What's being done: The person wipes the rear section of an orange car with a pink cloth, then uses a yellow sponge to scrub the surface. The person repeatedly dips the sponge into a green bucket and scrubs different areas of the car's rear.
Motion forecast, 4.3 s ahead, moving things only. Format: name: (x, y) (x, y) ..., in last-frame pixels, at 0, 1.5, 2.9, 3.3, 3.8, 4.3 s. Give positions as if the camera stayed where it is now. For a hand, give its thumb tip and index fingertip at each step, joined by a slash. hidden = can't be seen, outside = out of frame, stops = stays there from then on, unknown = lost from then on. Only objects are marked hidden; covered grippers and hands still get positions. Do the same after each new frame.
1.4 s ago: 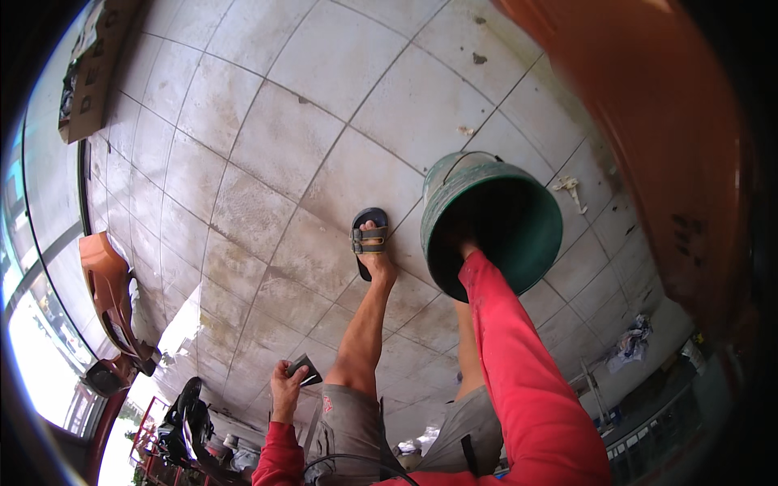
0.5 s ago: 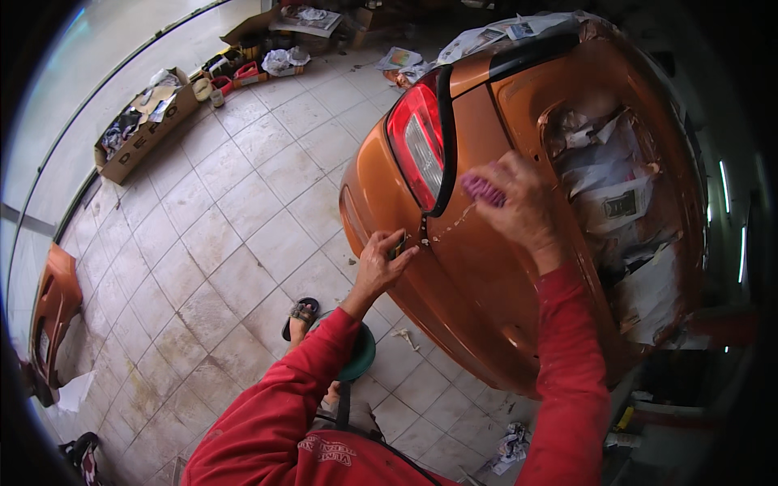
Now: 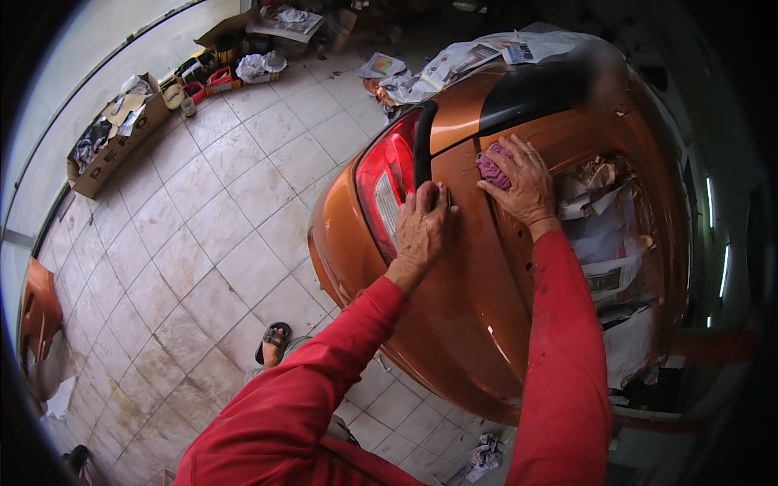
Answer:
pink cloth: (496, 168) (489, 156) (489, 157) (490, 156) (438, 186) (523, 329)
yellow sponge with dark sanding face: hidden hidden hidden hidden (237, 341) (267, 293)
left hand: (455, 203)/(442, 181) (436, 185)/(430, 169) (443, 171)/(439, 158) (425, 212)/(424, 200) (240, 339)/(237, 335) (260, 283)/(263, 277)
right hand: (483, 179)/(489, 150) (484, 164)/(488, 141) (486, 167)/(488, 142) (482, 165)/(488, 137) (439, 188)/(437, 172) (511, 336)/(513, 323)

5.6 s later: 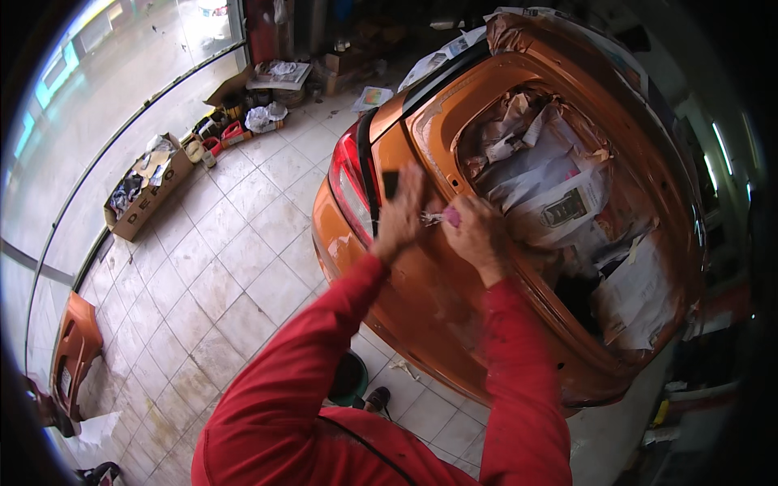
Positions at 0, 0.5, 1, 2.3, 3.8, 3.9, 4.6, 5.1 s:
pink cloth: (453, 216) (484, 262) (495, 267) (492, 269) (508, 272) (484, 256) (384, 193) (378, 376)
yellow sponge with dark sanding face: (393, 186) (365, 156) (389, 199) (392, 205) (385, 185) (378, 161) (313, 262) (282, 316)
left hand: (433, 209)/(422, 179) (403, 164)/(375, 144) (426, 202)/(393, 176) (442, 217)/(410, 181) (430, 194)/(399, 167) (418, 171)/(394, 151) (216, 416)/(210, 421) (281, 319)/(280, 314)
right hand: (450, 224)/(459, 216) (477, 268)/(480, 248) (487, 269)/(490, 251) (486, 276)/(488, 256) (503, 278)/(504, 257) (479, 261)/(481, 236) (379, 190)/(386, 187) (377, 357)/(378, 358)

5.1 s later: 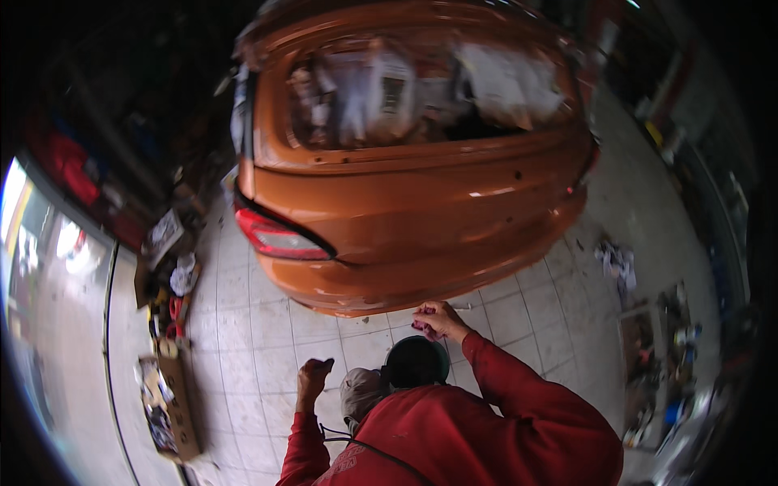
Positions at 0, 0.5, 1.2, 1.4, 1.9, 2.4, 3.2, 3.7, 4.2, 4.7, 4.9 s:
pink cloth: (425, 323) (433, 362) (387, 390) (391, 388) (398, 362) (404, 335) (426, 220) (387, 170) (444, 160) (443, 159) (449, 162)
yellow sponge with dark sanding face: (327, 366) (434, 328) (414, 375) (422, 383) (347, 446) (347, 443) (420, 249) (414, 201) (398, 223) (398, 223) (457, 246)
left hand: (330, 368)/(325, 367) (434, 343)/(439, 331) (407, 376)/(418, 367) (413, 389)/(421, 379) (393, 366)/(406, 359) (379, 363)/(387, 361) (431, 228)/(432, 218) (390, 177)/(392, 168) (453, 165)/(458, 157) stops
right hand: (408, 313)/(411, 314) (431, 338)/(427, 343) (412, 381)/(399, 382) (417, 389)/(415, 382) (351, 445)/(358, 447) (346, 450)/(354, 450) (397, 247)/(419, 241) (390, 198)/(416, 206) (392, 209)/(418, 226) (400, 219)/(423, 226) (448, 244)/(461, 248)

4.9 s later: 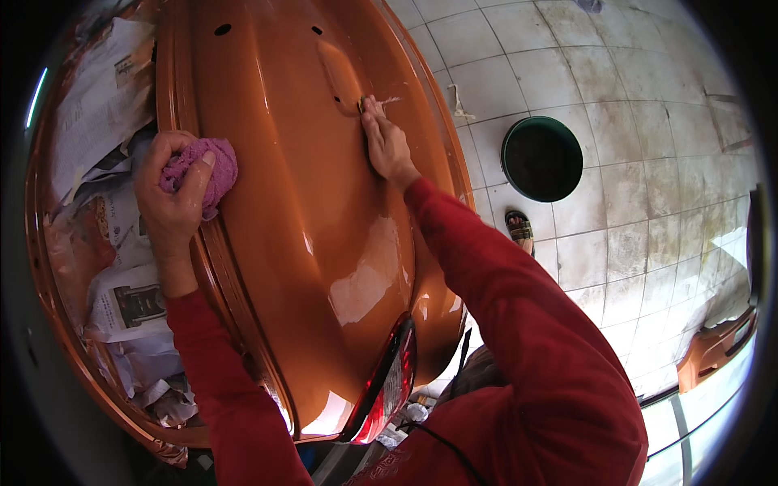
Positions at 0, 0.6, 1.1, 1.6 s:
pink cloth: (202, 174) (200, 184) (190, 185) (189, 186)
yellow sponge with dark sanding face: (366, 112) (391, 237) hidden hidden
left hand: (201, 158)/(189, 154) (197, 167)/(185, 162) (188, 165)/(179, 162) (184, 166)/(175, 163)
right hand: (365, 127)/(369, 104) (367, 240)/(388, 202) (389, 244)/(399, 213) (379, 213)/(392, 181)

